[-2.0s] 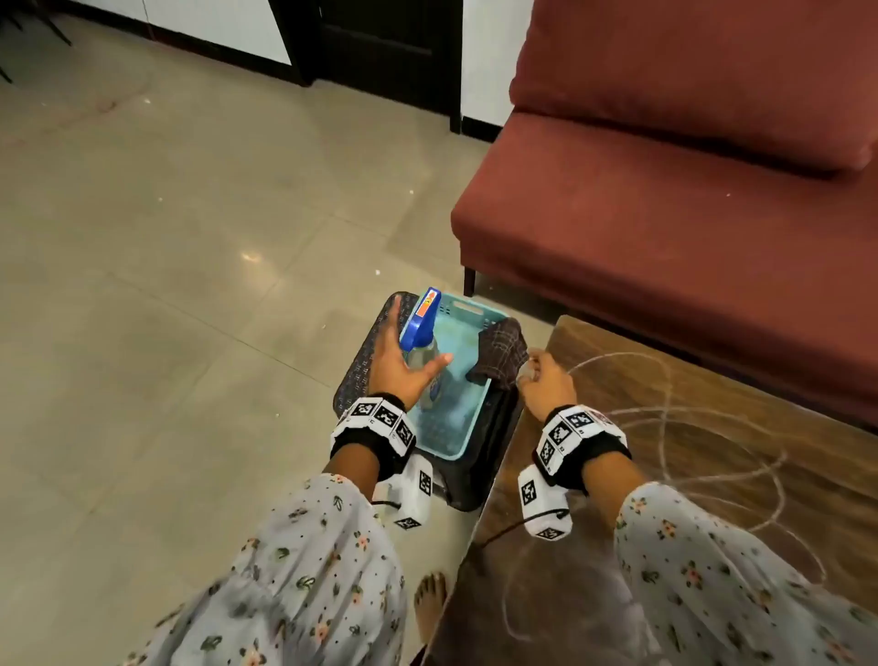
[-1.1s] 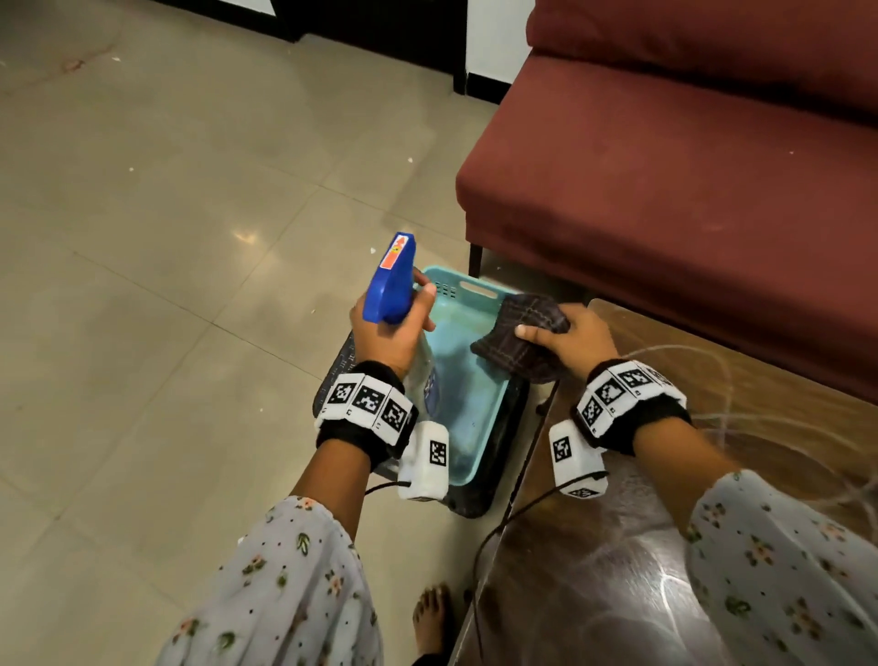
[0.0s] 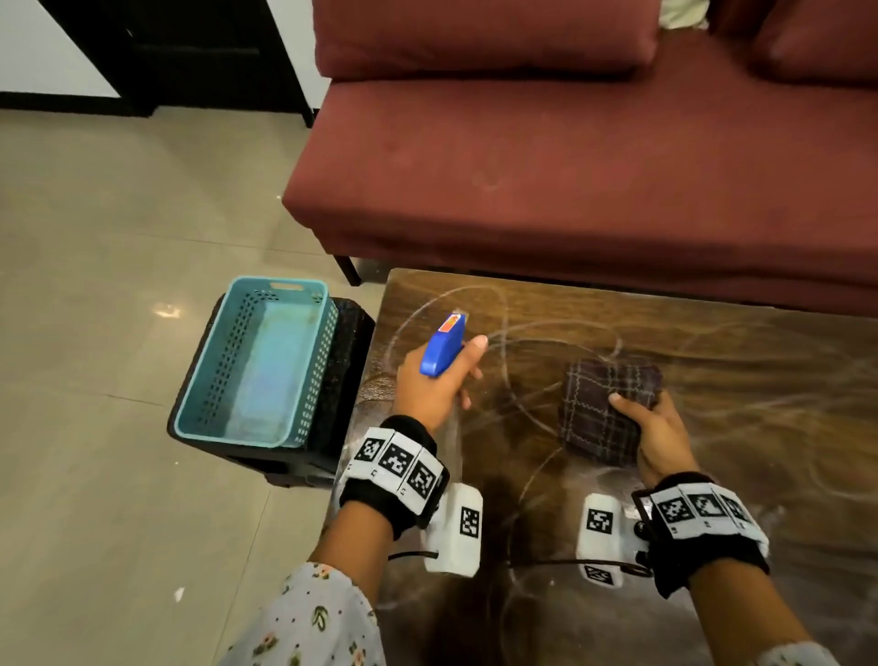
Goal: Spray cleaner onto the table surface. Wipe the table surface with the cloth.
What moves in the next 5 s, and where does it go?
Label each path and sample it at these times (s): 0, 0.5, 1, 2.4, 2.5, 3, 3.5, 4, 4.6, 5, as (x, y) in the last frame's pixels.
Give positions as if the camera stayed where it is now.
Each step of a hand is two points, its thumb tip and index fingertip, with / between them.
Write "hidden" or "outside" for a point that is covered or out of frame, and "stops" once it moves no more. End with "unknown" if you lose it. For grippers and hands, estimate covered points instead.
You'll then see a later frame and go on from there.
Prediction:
clear spray bottle with blue nozzle: (436, 405) (449, 480) (444, 471) (323, 382) (323, 382) (337, 388) (292, 406) (285, 451) (329, 484) (273, 524)
dark brown plaid cloth: (608, 408) (623, 429) (613, 422) (422, 394) (410, 368) (557, 309) (555, 373) (393, 416) (633, 519) (479, 478)
left hand: (486, 343)/(479, 355) (525, 367)/(511, 404) (502, 344)/(485, 394) (354, 286)/(345, 325) (352, 287)/(341, 324) (375, 296)/(364, 322) (324, 299)/(315, 335) (325, 339)/(322, 368) (379, 366)/(361, 397) (313, 400)/(305, 427)
right hand: (611, 390)/(637, 378) (622, 408)/(640, 400) (614, 396)/(636, 391) (383, 435)/(385, 388) (378, 403)/(375, 365) (524, 313)/(535, 285) (513, 370)/(544, 346) (359, 464)/(361, 430) (596, 522)/(622, 486) (426, 494)/(457, 445)

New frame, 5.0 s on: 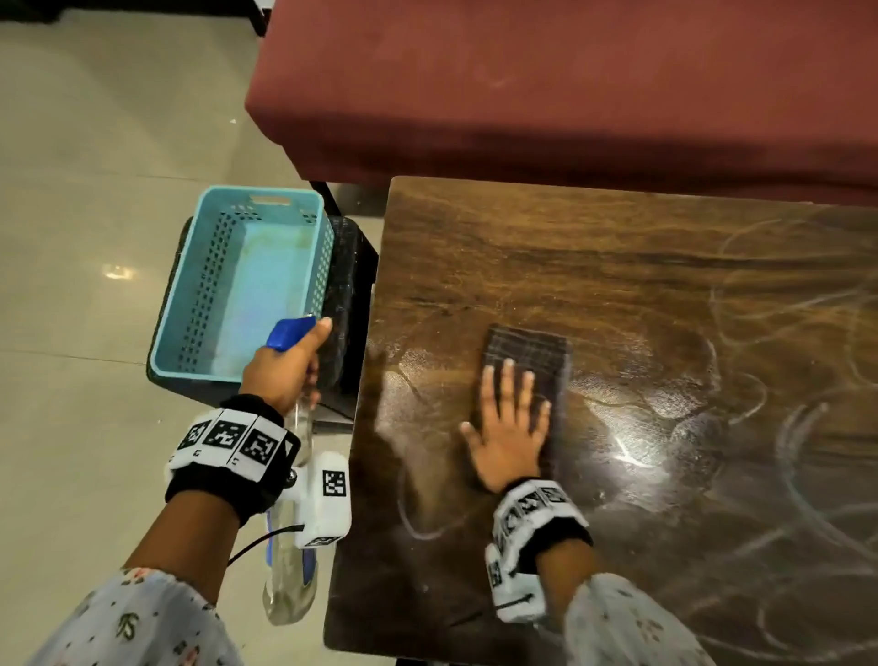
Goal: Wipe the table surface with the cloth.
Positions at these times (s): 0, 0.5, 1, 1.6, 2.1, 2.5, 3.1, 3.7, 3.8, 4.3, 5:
clear spray bottle with blue nozzle: (296, 460) (310, 497) (281, 549) (238, 650) outside outside outside outside outside outside outside
dark brown plaid cloth: (519, 395) (499, 449) (675, 575) (383, 566) (709, 590) (474, 589) (504, 640) outside outside outside outside
left hand: (327, 319)/(319, 351) (347, 348)/(334, 388) (322, 396)/(312, 430) (271, 487)/(263, 509) (340, 518)/(335, 556) (230, 563)/(227, 591) (331, 586)/(320, 629) (753, 632)/(719, 653) (813, 610)/(796, 652) outside outside
right hand: (462, 416)/(490, 365) (477, 500)/(472, 435) (611, 577)/(654, 535) (354, 636)/(345, 563) (660, 603)/(690, 546) (418, 619)/(448, 557) outside/(471, 649) outside outside outside outside

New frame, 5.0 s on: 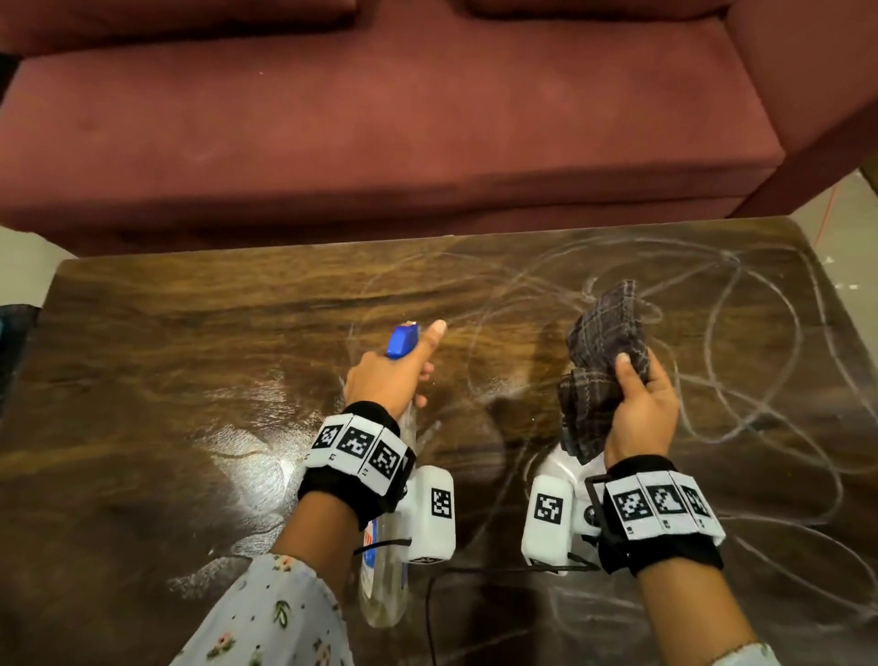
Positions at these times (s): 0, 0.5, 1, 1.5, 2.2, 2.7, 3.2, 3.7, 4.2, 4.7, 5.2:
clear spray bottle with blue nozzle: (397, 467) (395, 430) (378, 408) (277, 382) (260, 352) (294, 359) (191, 443) (265, 499) (287, 576) outside outside
dark brown plaid cloth: (601, 365) (604, 325) (564, 298) (443, 282) (382, 272) (586, 305) (325, 361) (470, 416) (621, 503) (329, 527) (593, 546)
left hand: (439, 317)/(433, 351) (432, 286)/(423, 329) (397, 269)/(397, 308) (301, 265)/(295, 302) (278, 241)/(273, 272) (311, 251)/(302, 286) (207, 316)/(203, 346) (284, 358)/(273, 396) (305, 423)/(299, 453) (177, 495)/(171, 537) (296, 494)/(291, 525)
right hand: (616, 356)/(624, 341) (614, 319)/(626, 300) (559, 302)/(574, 271) (419, 310)/(417, 268) (370, 299)/(357, 267) (558, 321)/(570, 290) (303, 397)/(299, 360) (460, 451)/(449, 408) (588, 525)/(609, 479) (307, 589)/(301, 531) (578, 575)/(572, 516)

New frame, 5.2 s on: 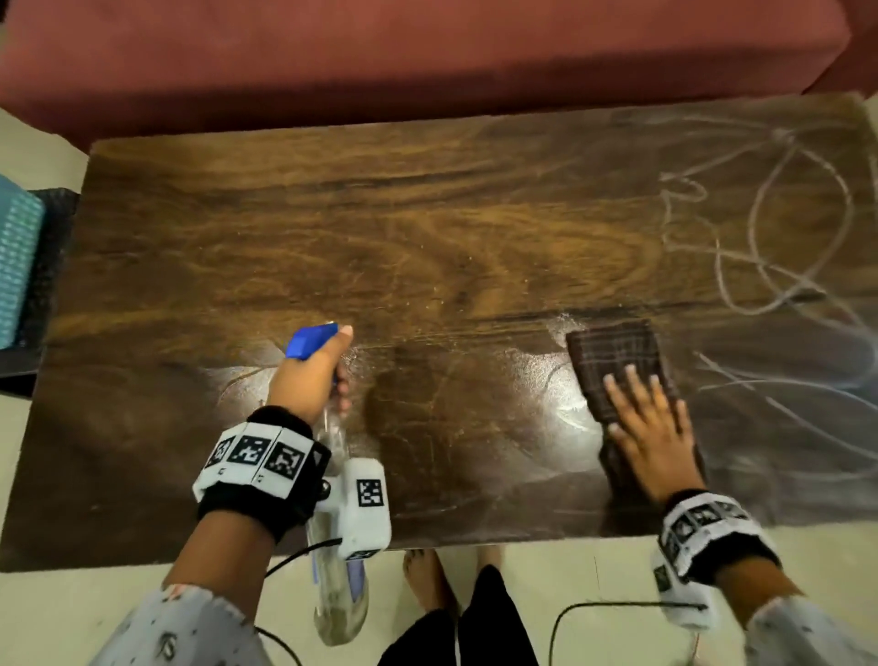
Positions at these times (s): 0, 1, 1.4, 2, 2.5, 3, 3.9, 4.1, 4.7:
clear spray bottle with blue nozzle: (332, 474) (272, 532) (410, 528) (698, 481) (762, 310) (754, 257) (737, 223) (685, 222) (586, 212)
dark brown plaid cloth: (627, 398) (355, 487) (598, 493) outside outside outside (824, 188) (818, 176) (636, 242)
left hand: (348, 326)/(346, 352) (287, 381)/(286, 404) (419, 368)/(415, 403) (737, 329)/(723, 347) (839, 185)/(816, 207) (817, 133)/(781, 178) (766, 103)/(744, 149) (694, 98)/(665, 147) (569, 104)/(559, 135)
right hand: (611, 425)/(607, 374) (356, 583)/(328, 523) (618, 551)/(573, 502) outside outside outside (809, 207)/(840, 168) (786, 184)/(815, 149) (623, 268)/(605, 234)

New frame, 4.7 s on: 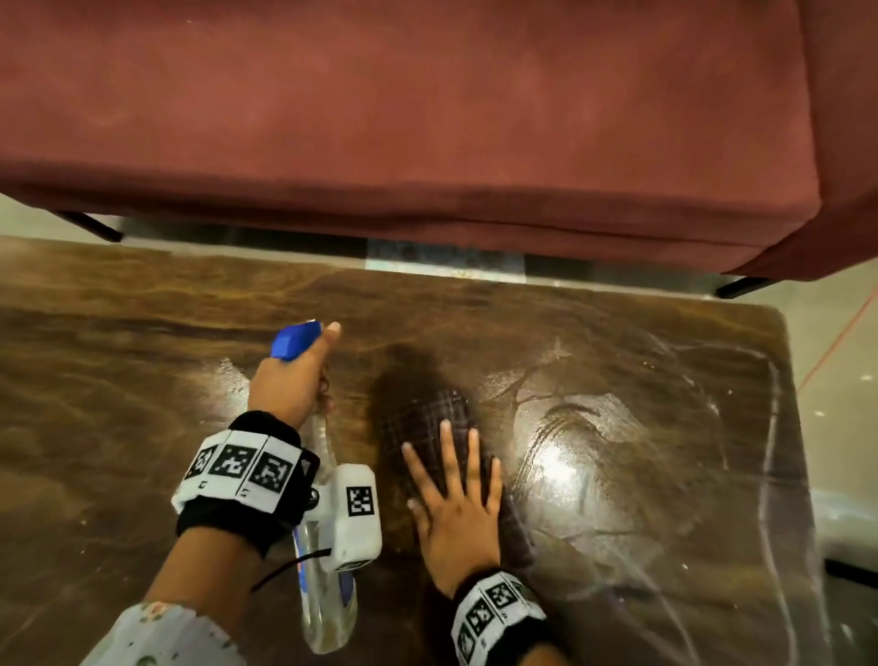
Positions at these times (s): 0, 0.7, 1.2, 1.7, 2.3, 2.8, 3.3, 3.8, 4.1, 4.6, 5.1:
clear spray bottle with blue nozzle: (318, 474) (383, 470) (295, 518) (300, 571) (370, 614) (273, 631) outside outside outside outside outside
dark brown plaid cloth: (446, 467) (760, 353) (628, 389) (470, 460) (778, 636) (476, 514) (560, 590) outside outside outside outside
left hand: (337, 323)/(328, 353) (407, 321)/(399, 340) (319, 360)/(310, 387) (338, 404)/(322, 439) (426, 453)/(401, 476) (314, 456)/(303, 486) (418, 517)/(399, 559) (498, 592)/(475, 608) (419, 595)/(407, 624) (329, 630)/outside (446, 653)/outside
right hand: (414, 504)/(414, 447) (717, 357)/(740, 323) (588, 390)/(612, 350) (456, 492)/(435, 445) (731, 633)/(767, 589) (443, 529)/(448, 473) (538, 615)/(526, 558) outside/(784, 636) outside outside outside

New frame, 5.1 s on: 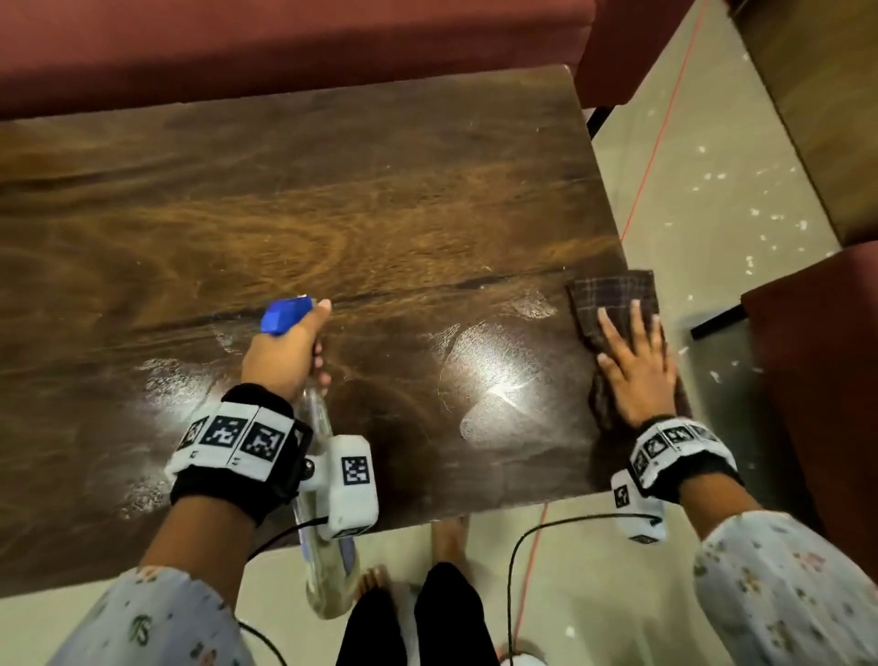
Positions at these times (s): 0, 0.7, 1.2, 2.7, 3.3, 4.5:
clear spray bottle with blue nozzle: (316, 450) (162, 571) (196, 587) outside hidden hidden
dark brown plaid cloth: (621, 343) (396, 427) (391, 473) (266, 628) outside outside
left hand: (325, 300)/(320, 331) (171, 402)/(167, 429) (200, 417)/(194, 452) outside unknown
right hand: (601, 355)/(610, 312) (371, 449)/(372, 396) (380, 508)/(358, 467) (281, 664)/(285, 572) outside outside

